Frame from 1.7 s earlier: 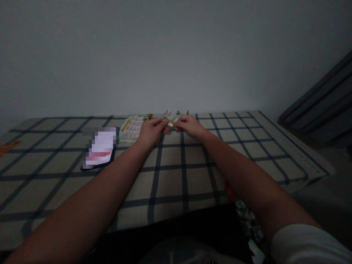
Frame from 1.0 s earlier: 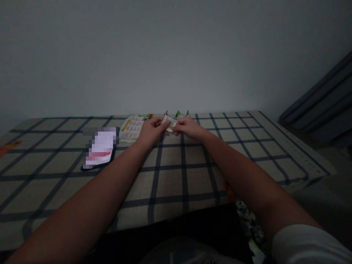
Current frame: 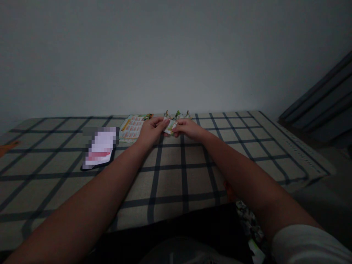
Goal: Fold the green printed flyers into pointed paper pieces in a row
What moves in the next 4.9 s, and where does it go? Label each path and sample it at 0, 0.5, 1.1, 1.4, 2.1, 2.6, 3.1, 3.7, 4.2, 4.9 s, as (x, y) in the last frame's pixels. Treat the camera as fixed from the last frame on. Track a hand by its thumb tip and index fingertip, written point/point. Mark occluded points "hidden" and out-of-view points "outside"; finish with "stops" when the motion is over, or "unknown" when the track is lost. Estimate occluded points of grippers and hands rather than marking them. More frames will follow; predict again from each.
right hand: (171, 131)/(173, 132) (171, 123)/(176, 130) (171, 121)/(174, 127) (169, 131)/(169, 125) (170, 124)/(174, 128) (173, 119)/(178, 126) (172, 121)/(174, 124) (171, 122)/(172, 124) (171, 126)/(172, 128) (173, 125)/(174, 124)

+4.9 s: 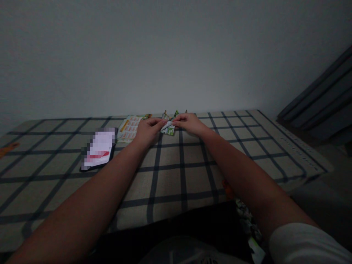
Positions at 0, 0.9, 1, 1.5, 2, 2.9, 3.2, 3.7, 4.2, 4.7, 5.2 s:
folded green and white printed flyer: (169, 128) (173, 123) (173, 123) (174, 123) (175, 128) (176, 128) (172, 120) (171, 123) (167, 122) (167, 121) (164, 117)
left hand: (167, 122)/(166, 123) (168, 123)/(168, 123) (168, 123)/(168, 123) (171, 124)/(170, 127) (172, 129)/(171, 130) (173, 127)/(171, 132) (168, 122)/(166, 126) (170, 125)/(167, 129) (166, 119)/(164, 128) (165, 118)/(163, 126) (168, 120)/(164, 122)
right hand: (171, 125)/(173, 124) (170, 124)/(172, 126) (171, 123)/(174, 127) (170, 125)/(173, 128) (172, 124)/(173, 126) (171, 119)/(175, 123) (168, 124)/(171, 127) (169, 129)/(174, 134) (168, 129)/(173, 134) (169, 126)/(173, 133) (171, 122)/(171, 125)

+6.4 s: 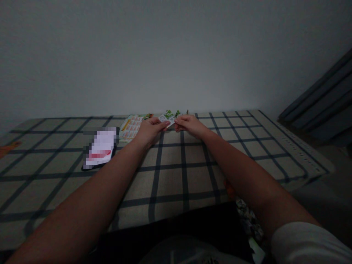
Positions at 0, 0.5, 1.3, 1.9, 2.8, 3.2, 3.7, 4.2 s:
left hand: (170, 122)/(166, 126) (167, 116)/(166, 123) (171, 123)/(167, 125) (164, 122)/(168, 118) (168, 122)/(169, 117) (168, 122)/(168, 118) (170, 122)/(168, 119) (168, 120)/(167, 121)

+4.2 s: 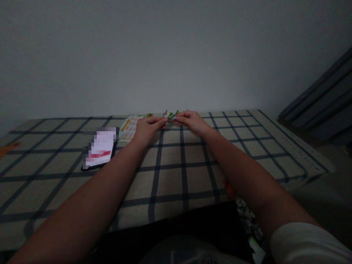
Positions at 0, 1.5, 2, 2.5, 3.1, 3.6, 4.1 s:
folded green and white printed flyer: (171, 117) (171, 123) (172, 124) (170, 122) (169, 122) (171, 124) (173, 128)
left hand: (168, 120)/(166, 121) (172, 124)/(170, 124) (173, 125)/(170, 127) (169, 120)/(168, 124) (169, 120)/(167, 123) (172, 124)/(169, 126) (175, 129)/(172, 131)
right hand: (173, 118)/(175, 118) (170, 125)/(172, 126) (170, 125)/(174, 127) (171, 126)/(171, 127) (170, 126)/(173, 129) (170, 121)/(174, 126) (172, 121)/(177, 126)

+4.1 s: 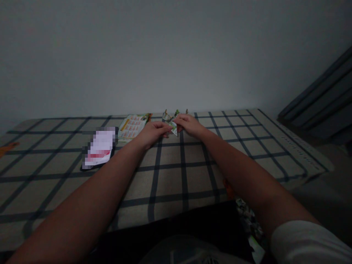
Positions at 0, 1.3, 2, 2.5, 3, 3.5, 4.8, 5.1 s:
left hand: (175, 128)/(172, 131) (171, 122)/(168, 122) (171, 123)/(169, 121) (174, 128)/(170, 121) (173, 126)/(171, 120) (168, 126)/(170, 120) (175, 126)/(174, 125) (176, 128)/(174, 133)
right hand: (172, 121)/(177, 126) (169, 122)/(175, 126) (171, 124)/(172, 125) (170, 126)/(173, 125) (170, 125)/(173, 124) (172, 124)/(169, 120) (171, 123)/(172, 120) (172, 119)/(174, 121)

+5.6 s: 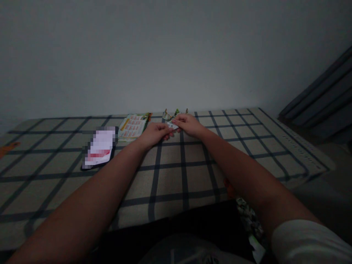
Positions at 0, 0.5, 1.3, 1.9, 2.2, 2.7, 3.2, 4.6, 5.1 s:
folded green and white printed flyer: (172, 125) (174, 123) (175, 126) (172, 126) (171, 123) (169, 117) (167, 117) (171, 119) (171, 118)
left hand: (176, 129)/(172, 135) (176, 127)/(173, 129) (175, 131)/(173, 133) (174, 124)/(171, 126) (171, 120)/(168, 123) (164, 113)/(158, 116) (161, 111)/(154, 113) unknown
right hand: (169, 122)/(174, 125) (170, 119)/(176, 123) (172, 121)/(177, 123) (170, 122)/(174, 123) (171, 119)/(175, 121) (174, 116)/(176, 116) (172, 115)/(177, 116) (169, 123)/(174, 124) (171, 122)/(175, 122)

